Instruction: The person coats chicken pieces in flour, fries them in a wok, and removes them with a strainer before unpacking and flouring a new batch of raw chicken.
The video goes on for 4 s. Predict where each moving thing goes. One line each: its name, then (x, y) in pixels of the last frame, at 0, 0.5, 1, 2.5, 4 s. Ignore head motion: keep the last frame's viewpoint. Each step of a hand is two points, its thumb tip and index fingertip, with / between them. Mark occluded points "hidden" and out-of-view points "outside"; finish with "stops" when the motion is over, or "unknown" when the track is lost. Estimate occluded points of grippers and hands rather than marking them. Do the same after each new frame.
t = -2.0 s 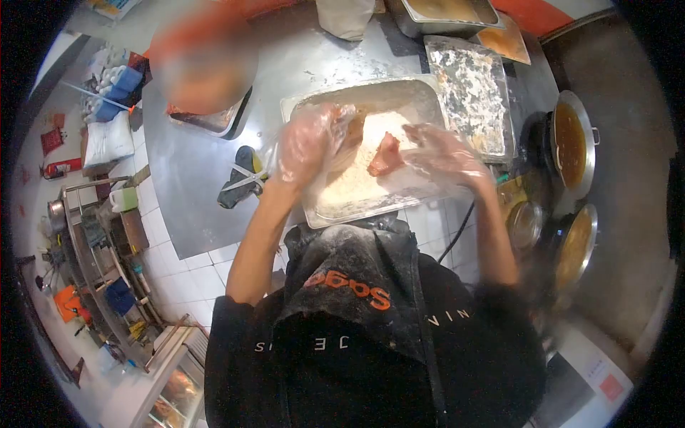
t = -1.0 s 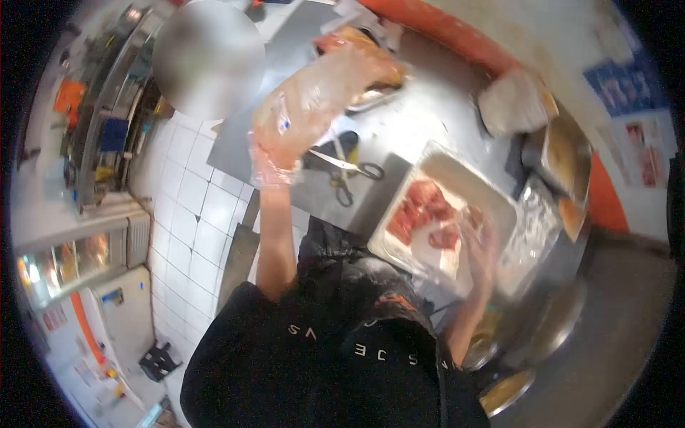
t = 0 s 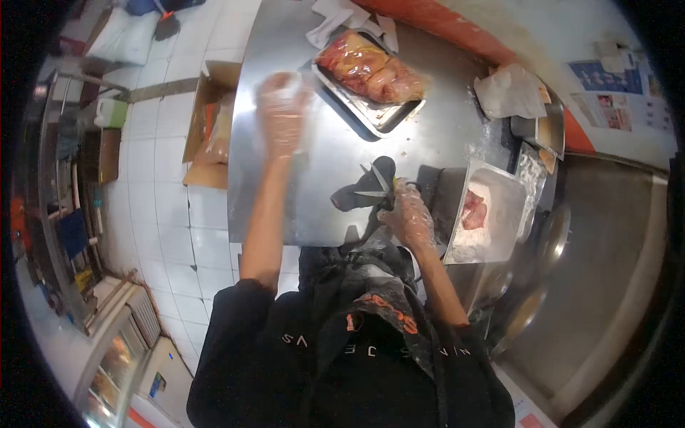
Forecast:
clear plastic chicken bag: (370, 71) (371, 69) (410, 54) (381, 135) (505, 250)
small shallow steel tray: (369, 98) (369, 98) (380, 120) (363, 126) (363, 126)
left hand: (314, 89)/(294, 79) (417, 90)/(413, 86) (462, 24)/(449, 20) (338, 75)/(369, 91) (514, 229)/(520, 241)
right hand: (389, 214)/(403, 183) (395, 215)/(410, 192) (433, 185)/(450, 164) (420, 138)/(419, 136) (528, 270)/(525, 267)

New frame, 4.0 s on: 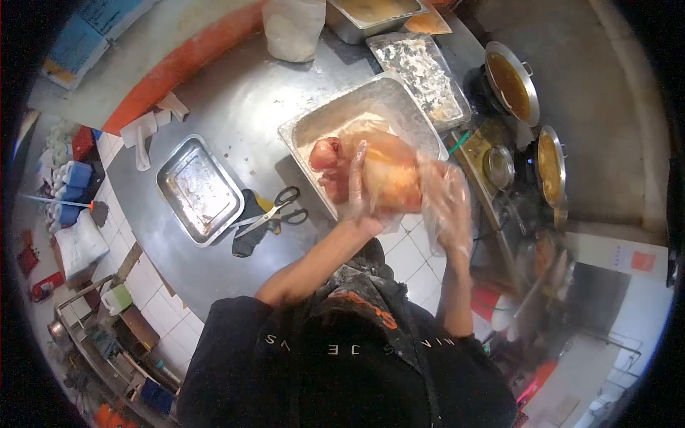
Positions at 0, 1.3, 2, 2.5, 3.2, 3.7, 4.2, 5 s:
clear plastic chicken bag: (385, 173) (423, 122) (416, 90) (234, 174) (170, 311) (147, 301) hidden hidden
left hand: (356, 149)/(394, 147) (399, 139)/(393, 122) outside (147, 239)/(153, 210) (151, 304)/(163, 310) (143, 320)/(139, 316) (418, 173)/(402, 161) (359, 119)/(330, 114)
right hand: (427, 172)/(430, 168) (493, 102)/(491, 83) (455, 123)/(453, 106) (384, 153)/(381, 136) (272, 192)/(279, 164) (368, 143)/(381, 115) (386, 108)/(382, 92) (321, 34)/(333, 14)

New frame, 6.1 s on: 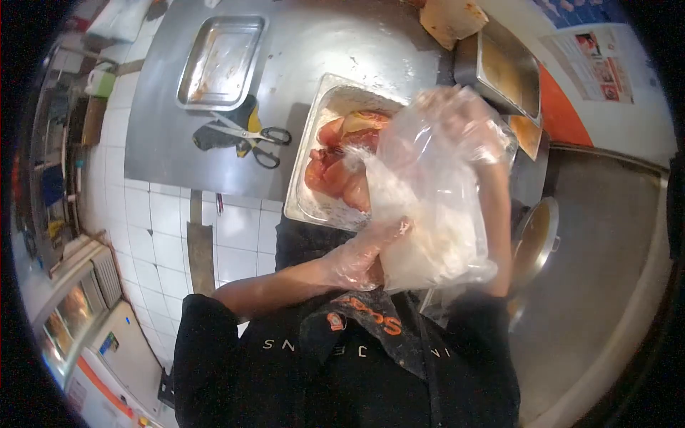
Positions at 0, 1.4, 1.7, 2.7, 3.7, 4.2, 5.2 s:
plastic bag of flour: (430, 209) (476, 246) (485, 224) (437, 51) stops
pile of raw chicken pieces: (342, 160) (342, 160) (342, 160) (372, 157) (358, 166) (353, 158) (364, 163)
left hand: (406, 221)/(430, 225) (457, 285)/(455, 296) (457, 236)/(422, 232) (359, 115)/(367, 118) (337, 167)/(338, 144) (342, 147)/(339, 140) (352, 138)/(351, 140)
right hand: (442, 104)/(440, 99) (526, 180)/(530, 176) (544, 247)/(542, 243) (427, 140)/(429, 149) (407, 138)/(402, 129) (397, 146)/(388, 140) (410, 171)/(394, 152)

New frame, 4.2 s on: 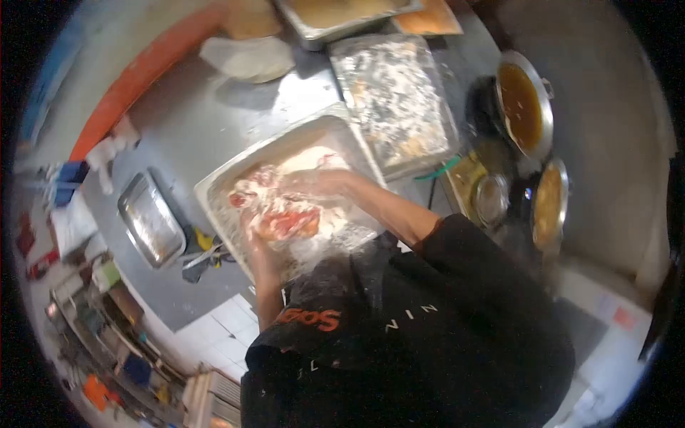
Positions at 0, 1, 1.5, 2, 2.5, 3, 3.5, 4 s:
pile of raw chicken pieces: (280, 205) (286, 207) (292, 211) (284, 211) (289, 210) (288, 215) (311, 222) (291, 210)
left hand: (255, 219)/(255, 208) (246, 217)/(258, 207) (267, 217)/(274, 209) (259, 221)/(273, 205) (260, 214)/(242, 193) (269, 233)/(251, 220) (260, 214)/(272, 210) (263, 236)/(259, 221)
right hand: (281, 188)/(285, 176) (294, 215)/(286, 192) (309, 194)/(317, 186) (294, 201)/(308, 178) (284, 173)/(283, 160) (296, 228)/(290, 197) (282, 206)/(282, 196) (282, 213)/(281, 184)

